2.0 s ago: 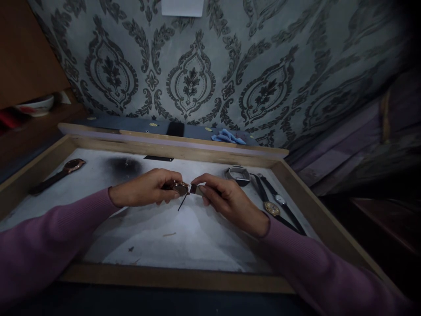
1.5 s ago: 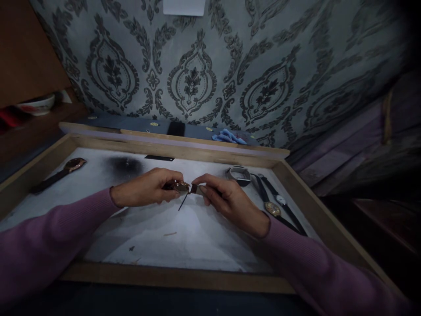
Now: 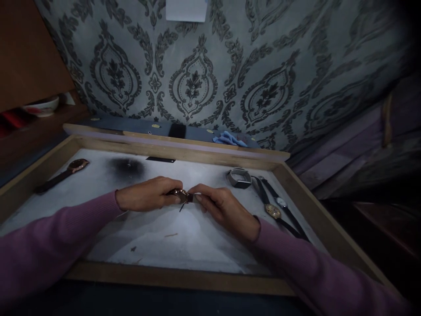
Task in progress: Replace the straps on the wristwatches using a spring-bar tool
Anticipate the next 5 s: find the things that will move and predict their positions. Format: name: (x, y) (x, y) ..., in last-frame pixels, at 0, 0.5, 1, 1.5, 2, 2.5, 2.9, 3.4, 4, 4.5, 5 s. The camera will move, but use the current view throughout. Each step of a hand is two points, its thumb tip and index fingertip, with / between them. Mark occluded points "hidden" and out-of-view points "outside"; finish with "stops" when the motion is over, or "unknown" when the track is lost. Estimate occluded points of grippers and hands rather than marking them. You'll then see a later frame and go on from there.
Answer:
thin silver spring-bar tool: (197, 194) (196, 194) (196, 194) (195, 196) (193, 197) (192, 197) (192, 198) stops
left hand: (181, 199)/(175, 202) (187, 209)/(183, 205) (192, 210)/(183, 208) (191, 206)/(189, 208) (190, 207)/(184, 209) (188, 206)/(182, 209) (190, 208)/(183, 211) (188, 210)/(184, 214) (188, 211)/(181, 215) stops
right hand: (198, 197)/(188, 199) (198, 198)/(187, 199) (198, 197)/(186, 198) (196, 200)/(186, 202) (196, 198)/(188, 195) (195, 199)/(195, 206) (195, 200)/(195, 209) (195, 202)/(196, 212) (193, 202)/(196, 212) (193, 203)/(198, 214) (194, 203)/(195, 211)

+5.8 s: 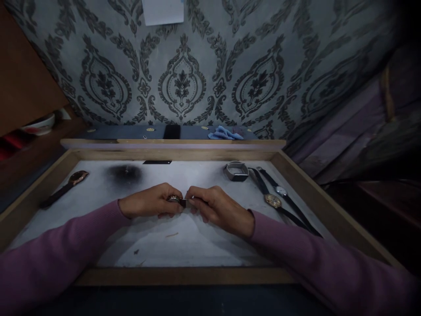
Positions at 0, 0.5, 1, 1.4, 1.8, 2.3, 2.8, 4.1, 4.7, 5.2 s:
right hand: (191, 201)/(190, 210) (191, 201)/(189, 210) (191, 201)/(188, 209) (191, 199)/(186, 206) (191, 201)/(189, 207) (190, 200)/(189, 208) (189, 202)/(186, 202) (186, 203)/(186, 209) (185, 203)/(186, 209) (184, 201)/(187, 206)

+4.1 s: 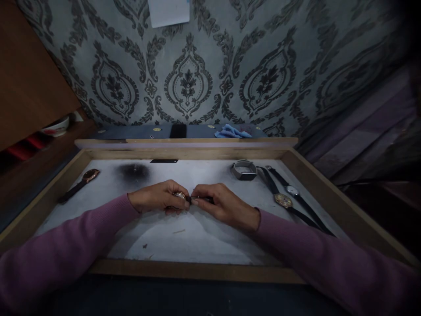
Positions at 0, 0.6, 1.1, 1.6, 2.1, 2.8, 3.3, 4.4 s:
rose-gold wristwatch with brown strap: (180, 195) (180, 194) (180, 194) (181, 186) (179, 191) (180, 193) (179, 191) (186, 188)
brown leather strap half with buckle: (189, 200) (190, 199) (193, 198) (207, 183) (206, 190) (203, 191) (198, 192) (205, 188)
thin silver spring-bar tool: (198, 198) (197, 197) (199, 195) (205, 171) (216, 161) (199, 179) (195, 188) (201, 183)
left hand: (192, 208)/(185, 211) (192, 207)/(184, 211) (193, 205)/(187, 209) (197, 192)/(189, 196) (194, 199)/(188, 202) (195, 200)/(188, 204) (193, 200)/(188, 203) (200, 197)/(197, 200)
right hand: (192, 201)/(193, 207) (191, 201)/(193, 207) (190, 199)/(194, 204) (202, 166)/(202, 183) (216, 164)/(215, 164) (206, 179)/(205, 186) (199, 185)/(201, 195) (204, 181)/(204, 192)

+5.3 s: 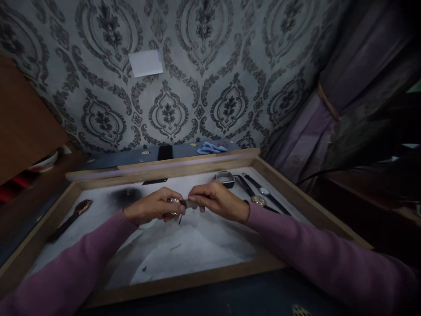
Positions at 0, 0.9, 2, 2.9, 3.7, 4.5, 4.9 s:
left hand: (187, 211)/(182, 216) (188, 213)/(181, 218) (187, 213)/(180, 217) (187, 214)/(180, 219) (184, 222)/(175, 224) (185, 217)/(179, 209) (183, 216)/(178, 211)

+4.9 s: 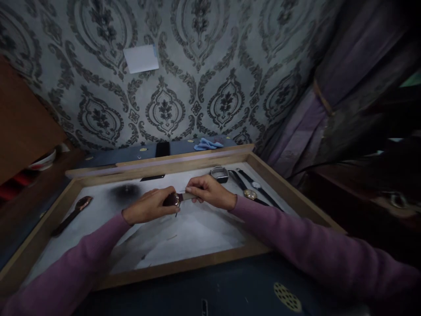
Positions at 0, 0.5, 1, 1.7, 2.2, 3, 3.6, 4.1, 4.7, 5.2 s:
rose-gold wristwatch with brown strap: (176, 200) (176, 211) (175, 212) (173, 207) (175, 200) (175, 199) (175, 199) (176, 199) stops
brown leather strap half with buckle: (188, 196) (190, 207) (189, 203) (181, 195) (181, 191) (179, 192) stops
left hand: (178, 209)/(173, 205) (165, 205)/(166, 210) (166, 210)/(163, 208) (175, 194)/(173, 203) (173, 192)/(169, 201) (172, 194)/(164, 203) (173, 193)/(166, 206) (174, 193)/(168, 205) (175, 191)/(176, 193) (175, 192)/(174, 191)
right hand: (183, 190)/(187, 196) (190, 200)/(186, 202) (185, 187)/(188, 199) (184, 194)/(183, 187) (181, 193)/(180, 189) (180, 198)/(169, 191) (180, 195)/(167, 191) (176, 196)/(175, 190) (173, 199)/(174, 197) (175, 198)/(173, 194)

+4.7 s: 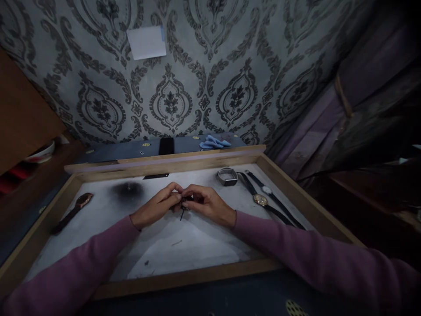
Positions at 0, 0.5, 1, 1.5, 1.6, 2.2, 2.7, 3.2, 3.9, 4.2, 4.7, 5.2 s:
left hand: (183, 195)/(183, 196) (183, 196)/(181, 194) (182, 195)/(179, 201) (185, 200)/(178, 206) (185, 200)/(178, 207) (183, 197)/(181, 204) (185, 199)/(182, 194) (185, 199)/(178, 197) (185, 199)/(182, 196) (188, 202)/(182, 195) (187, 205)/(183, 203) (187, 201)/(183, 198)
right hand: (181, 204)/(181, 201) (183, 203)/(179, 197) (186, 198)/(183, 192) (185, 201)/(181, 196) (185, 201)/(181, 196) (187, 197)/(187, 196) (183, 205)/(186, 198) (183, 206)/(185, 199) (185, 200)/(186, 198) (185, 199)/(188, 196) (184, 198)/(188, 201) (187, 192)/(188, 196)

